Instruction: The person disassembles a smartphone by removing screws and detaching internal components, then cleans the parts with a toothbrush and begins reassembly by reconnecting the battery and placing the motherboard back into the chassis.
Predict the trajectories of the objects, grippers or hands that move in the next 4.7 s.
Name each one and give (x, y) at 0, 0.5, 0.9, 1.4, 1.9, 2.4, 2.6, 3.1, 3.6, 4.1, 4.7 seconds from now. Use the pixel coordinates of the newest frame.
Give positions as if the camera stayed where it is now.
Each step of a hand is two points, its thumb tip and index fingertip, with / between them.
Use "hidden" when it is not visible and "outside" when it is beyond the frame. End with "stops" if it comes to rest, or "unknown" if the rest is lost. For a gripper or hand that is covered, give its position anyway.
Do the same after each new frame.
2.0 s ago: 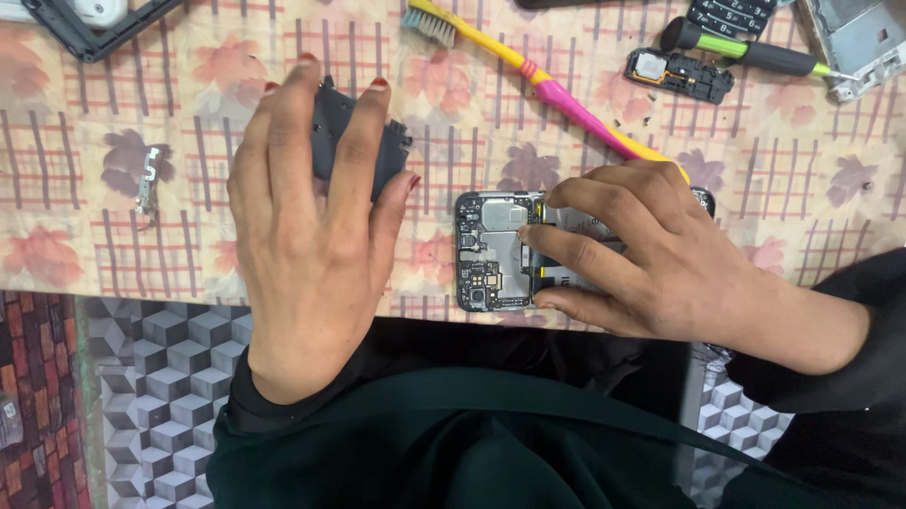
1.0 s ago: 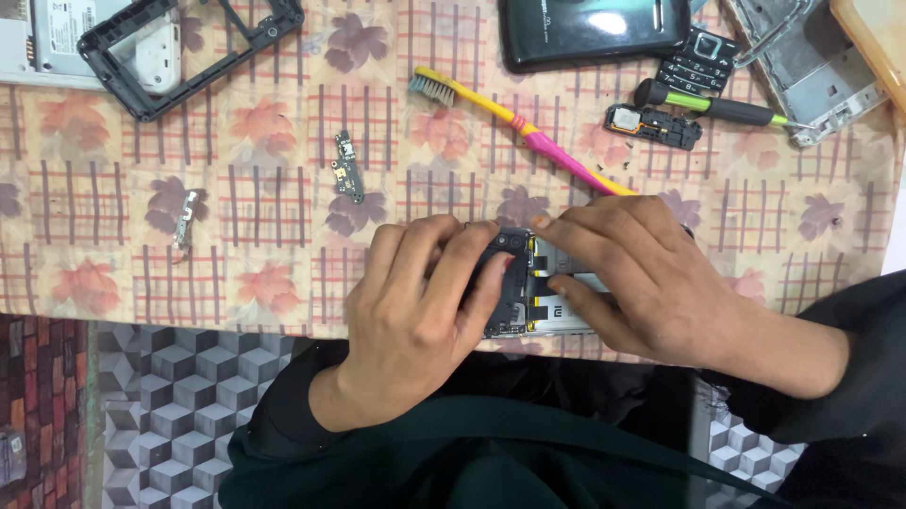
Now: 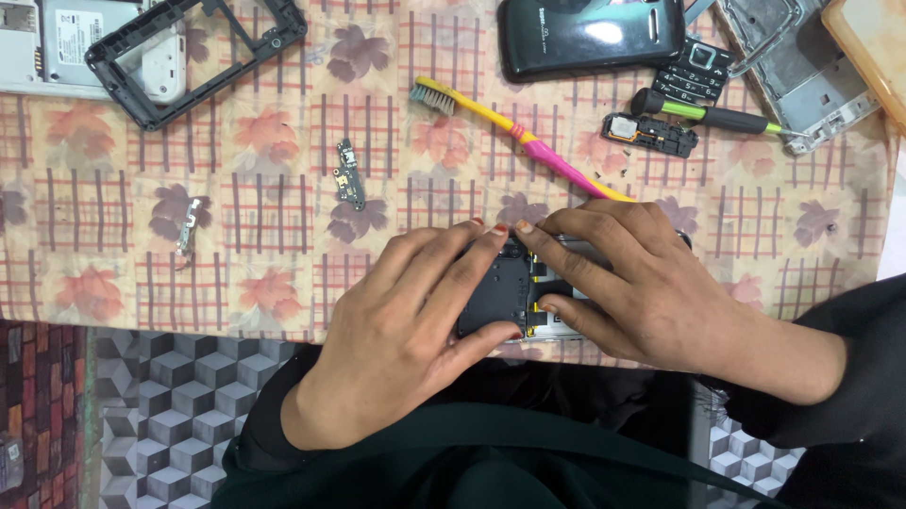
black plastic motherboard cover: (494, 290) (493, 293) (493, 290) (495, 304) (495, 316) (492, 314) (463, 279) (533, 319) (516, 306) (490, 295) (490, 297)
opened smartphone with exposed battery: (573, 287) (571, 287) (569, 290) (576, 298) (578, 300) (576, 298) (584, 302) stops
green and black screwdriver: (706, 115) (706, 115) (706, 115) (706, 115) (706, 115) (706, 115) (706, 115) (706, 115) (706, 115) (706, 115) (740, 90)
left hand: (512, 335)/(492, 231) (521, 353)/(493, 242) (522, 348)/(493, 241) (520, 372)/(494, 249) (518, 385)/(505, 238) (507, 373)/(500, 248) (511, 340)/(481, 243) (531, 372)/(540, 293) (505, 355)/(503, 325) (512, 364)/(482, 305) (511, 365)/(498, 307)
right hand: (543, 306)/(529, 236) (544, 309)/(524, 242) (544, 306)/(528, 234) (553, 314)/(532, 246) (547, 317)/(529, 247) (552, 318)/(534, 257) (567, 320)/(553, 262) (604, 320)/(580, 325) (619, 275)/(607, 246) (799, 154)/(822, 123) (753, 122)/(758, 44)

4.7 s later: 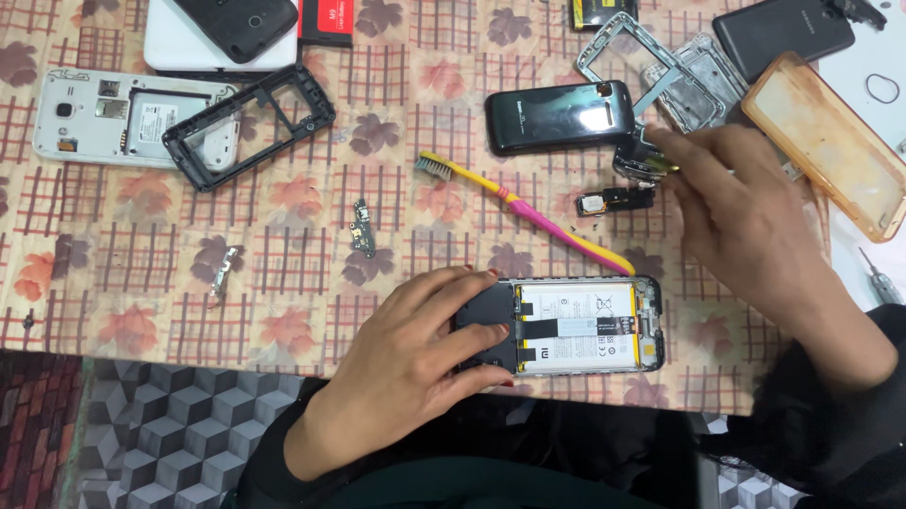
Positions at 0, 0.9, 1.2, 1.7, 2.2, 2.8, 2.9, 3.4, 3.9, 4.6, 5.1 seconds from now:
green and black screwdriver: (661, 164) (608, 282) (644, 288) (693, 208) (703, 213) (684, 211) (684, 211) (703, 225) (651, 294) (620, 274) (573, 269)
yellow and pink toothbrush: (520, 206) (511, 203) (487, 219) stops
left hand: (504, 386)/(491, 334) (489, 386)/(490, 347) (496, 388)/(492, 346) (492, 387)/(492, 349) (485, 391)/(490, 348) (495, 389)/(500, 354) stops
right hand: (674, 184)/(662, 131) (613, 279)/(590, 243) (648, 287)/(616, 271) (647, 236)/(778, 177) (680, 222)/(778, 183) (648, 228)/(741, 201) (649, 231)/(743, 209) (655, 243)/(767, 218) (614, 303)/(721, 269) (585, 279)/(647, 243) (556, 295)/(614, 253)

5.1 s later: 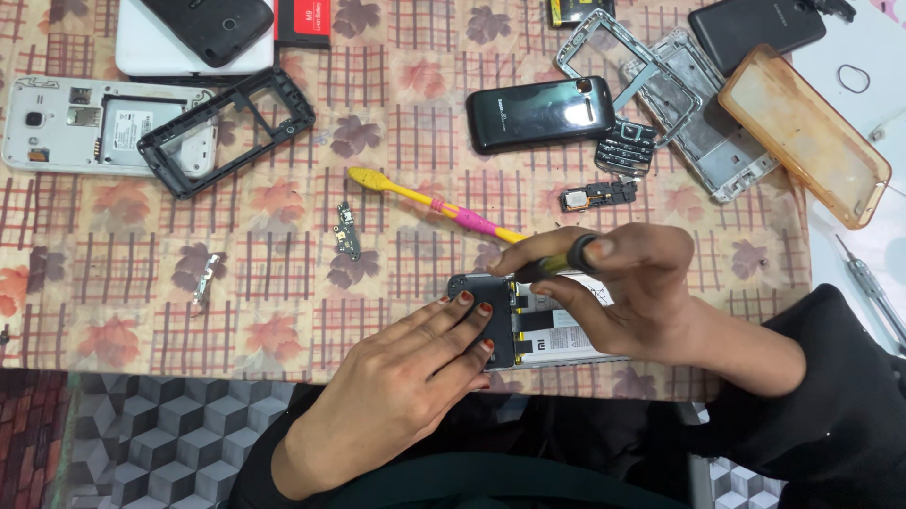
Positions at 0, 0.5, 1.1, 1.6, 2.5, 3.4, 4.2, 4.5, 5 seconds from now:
black plastic motherboard cover: (481, 321) (485, 322) (483, 322) (485, 321) (494, 315) stops
green and black screwdriver: (552, 264) (577, 255) (556, 266) (539, 249) (645, 168) (652, 217) (573, 294) (574, 293) (573, 310)
right hand: (537, 291)/(591, 246) (523, 289)/(621, 213) (520, 288)/(607, 219) (531, 289)/(567, 238) (616, 199)/(701, 122) (604, 238)/(720, 152) (542, 323)/(632, 256) (541, 316)/(628, 261) (581, 341)/(542, 309)

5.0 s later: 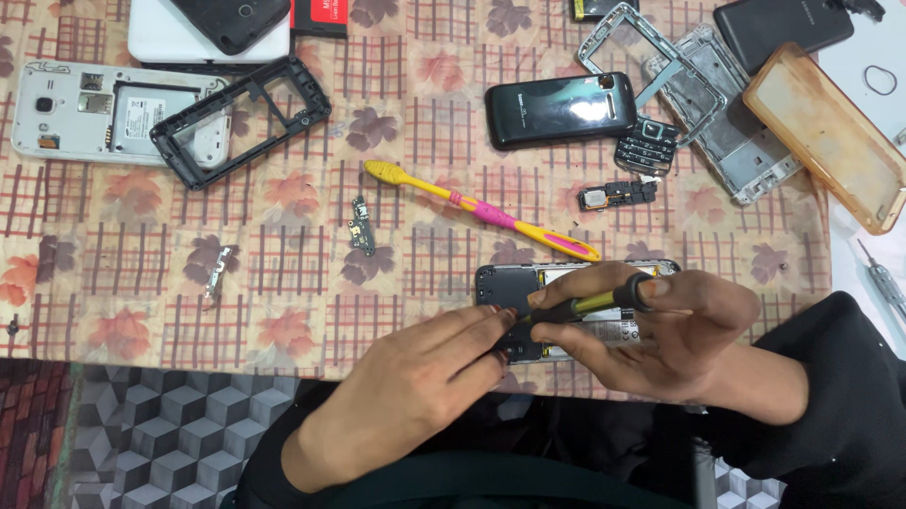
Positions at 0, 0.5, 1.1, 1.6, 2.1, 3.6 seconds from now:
green and black screwdriver: (583, 305) (593, 310) (569, 322) (573, 352) (693, 164) (577, 348)
left hand: (482, 379)/(487, 363) (479, 379)/(485, 367) (476, 369)/(480, 356) (473, 368)/(481, 355) (472, 372)/(483, 353) (472, 365)/(484, 343)
right hand: (592, 337)/(552, 304) (665, 316)/(609, 319) (560, 364)/(555, 301) (556, 374)/(547, 319) (649, 209)/(717, 127) (655, 346)/(557, 343)

